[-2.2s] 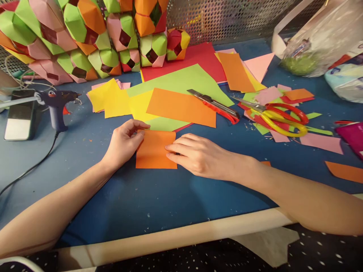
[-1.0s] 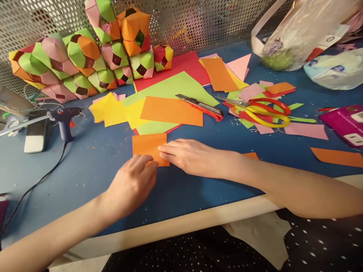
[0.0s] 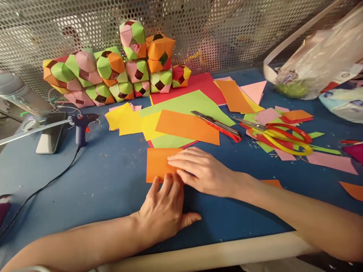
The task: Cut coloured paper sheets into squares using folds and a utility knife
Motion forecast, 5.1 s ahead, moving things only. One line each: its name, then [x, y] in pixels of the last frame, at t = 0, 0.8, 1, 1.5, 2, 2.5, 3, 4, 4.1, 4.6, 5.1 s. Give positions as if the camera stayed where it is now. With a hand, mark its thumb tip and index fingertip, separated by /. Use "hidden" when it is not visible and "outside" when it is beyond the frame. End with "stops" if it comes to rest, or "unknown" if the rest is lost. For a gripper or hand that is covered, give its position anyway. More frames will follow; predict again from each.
folded orange paper square: [163, 165] [161, 169] [161, 169] [165, 165] [163, 165] [165, 169] [165, 165] [154, 157] [155, 156] [155, 155] [159, 154]
left hand: [203, 219]/[182, 182] [205, 224]/[184, 186] [205, 223]/[184, 185] [202, 220]/[183, 184] [200, 217]/[183, 182] [201, 219]/[181, 185] [200, 216]/[182, 182] [195, 217]/[191, 195] [193, 210]/[185, 187] [187, 198]/[179, 179] [161, 159]/[154, 144]
right hand: [179, 174]/[166, 168] [162, 186]/[146, 158] [161, 186]/[145, 158] [185, 182]/[165, 153] [179, 185]/[163, 154] unknown

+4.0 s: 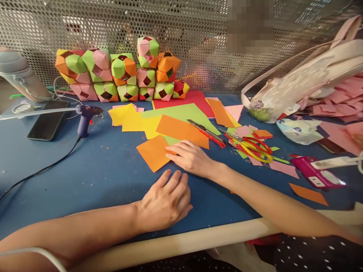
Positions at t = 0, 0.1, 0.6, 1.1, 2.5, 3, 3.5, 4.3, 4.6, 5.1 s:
folded orange paper square: [155, 153] [155, 153] [156, 151] [159, 151] [165, 152] stops
red utility knife: [208, 134] [208, 134] [208, 134] [204, 131] [205, 157] [205, 158] [204, 161] [204, 165] stops
left hand: [190, 206]/[187, 188] [188, 201]/[182, 181] [184, 190]/[176, 174] [160, 156]/[155, 142] [162, 160]/[168, 151] stops
right hand: [175, 155]/[166, 156] [175, 158]/[165, 157] [189, 158]/[176, 156] [208, 133]/[206, 127] [216, 160]/[204, 155] [216, 161]/[204, 157] [216, 165]/[204, 160] [214, 170]/[203, 163] stops

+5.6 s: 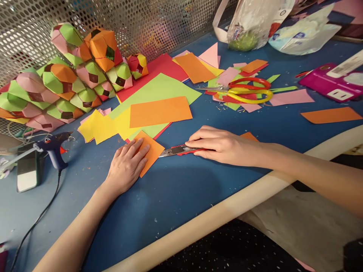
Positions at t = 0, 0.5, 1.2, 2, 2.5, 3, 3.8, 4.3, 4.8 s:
folded orange paper square: [146, 152] [146, 152] [146, 153] [147, 152] [147, 153] [148, 154] [144, 152] [142, 150] [137, 150]
red utility knife: [185, 150] [184, 153] [178, 159] [172, 166] [170, 167] [169, 170] [176, 169] stops
left hand: [145, 159]/[149, 147] [145, 159]/[148, 147] [145, 159]/[149, 147] [146, 160]/[150, 148] [146, 160]/[150, 148] [146, 159]/[150, 148] [153, 170]/[143, 158] [146, 165]/[142, 161] [138, 165]/[144, 161]
right hand: [198, 151]/[186, 149] [196, 156]/[184, 152] [189, 161]/[178, 158] [184, 168]/[172, 166] [182, 169]/[171, 168] [183, 170]/[171, 169] [153, 141]/[147, 136] [163, 150]/[154, 145] [157, 148]/[154, 149]

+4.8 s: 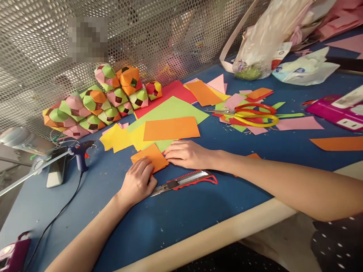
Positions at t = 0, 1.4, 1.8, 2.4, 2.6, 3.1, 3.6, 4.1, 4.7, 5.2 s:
folded orange paper square: [150, 159] [109, 141] [110, 145] stops
long orange paper sheet: [171, 128] [167, 131] [157, 140] [136, 139] [138, 139] [156, 163] [160, 169] [157, 174] stops
red utility knife: [184, 181] [184, 181] [184, 181] [178, 185] [175, 171] [188, 128] [198, 134] stops
left hand: [150, 173]/[155, 171] [111, 151]/[111, 148] [131, 152]/[129, 143] [118, 153]/[121, 149] [122, 154]/[125, 151] [157, 183]/[158, 182] [171, 192]/[173, 188] [150, 177]/[157, 175] [144, 167]/[147, 162] [144, 167]/[149, 163]
right hand: [168, 160]/[164, 160] [177, 138]/[175, 136] [173, 145]/[168, 145] [178, 193]/[170, 185] [177, 171]/[169, 169] [174, 135]/[180, 143] [168, 149]/[162, 146] [169, 165]/[159, 167] [173, 178]/[165, 183] [173, 183]/[174, 188]

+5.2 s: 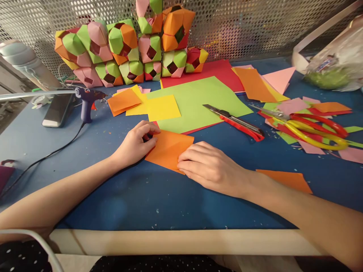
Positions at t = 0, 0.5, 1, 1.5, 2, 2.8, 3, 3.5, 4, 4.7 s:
left hand: [154, 138]/[160, 135] [155, 138]/[161, 135] [155, 138]/[161, 135] [155, 137]/[160, 135] [166, 164]/[169, 166] [191, 202]/[179, 173] [191, 201]/[180, 172] [190, 202]/[180, 172] [189, 200]/[181, 172] [184, 191]/[178, 173]
right hand: [185, 165]/[181, 171] [187, 168]/[188, 175] [192, 166]/[187, 176] [195, 167]/[188, 178] [188, 171]/[185, 178] [192, 174]/[178, 174] [191, 175]/[182, 178] [191, 173]/[183, 179] [193, 172]/[182, 178] [196, 168]/[187, 177]

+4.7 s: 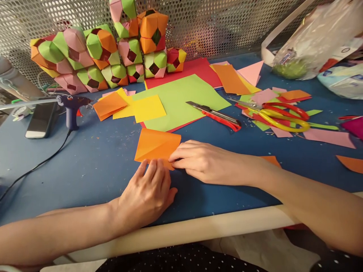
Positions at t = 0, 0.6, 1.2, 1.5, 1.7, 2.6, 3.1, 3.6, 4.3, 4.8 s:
left hand: [174, 187]/[167, 170] [173, 187]/[168, 172] [181, 192]/[170, 168] [184, 196]/[169, 170] [182, 195]/[169, 169] [184, 203]/[165, 173] [184, 205]/[164, 175] [180, 199]/[164, 173] [187, 200]/[168, 167] [186, 200]/[163, 167]
right hand: [182, 164]/[176, 174] [183, 165]/[173, 174] [182, 164]/[173, 174] [184, 166]/[174, 175] [183, 166]/[172, 174] [182, 166]/[170, 171] [185, 164]/[171, 170] [185, 165]/[173, 173] [162, 175]/[144, 157] [171, 151]/[163, 124]

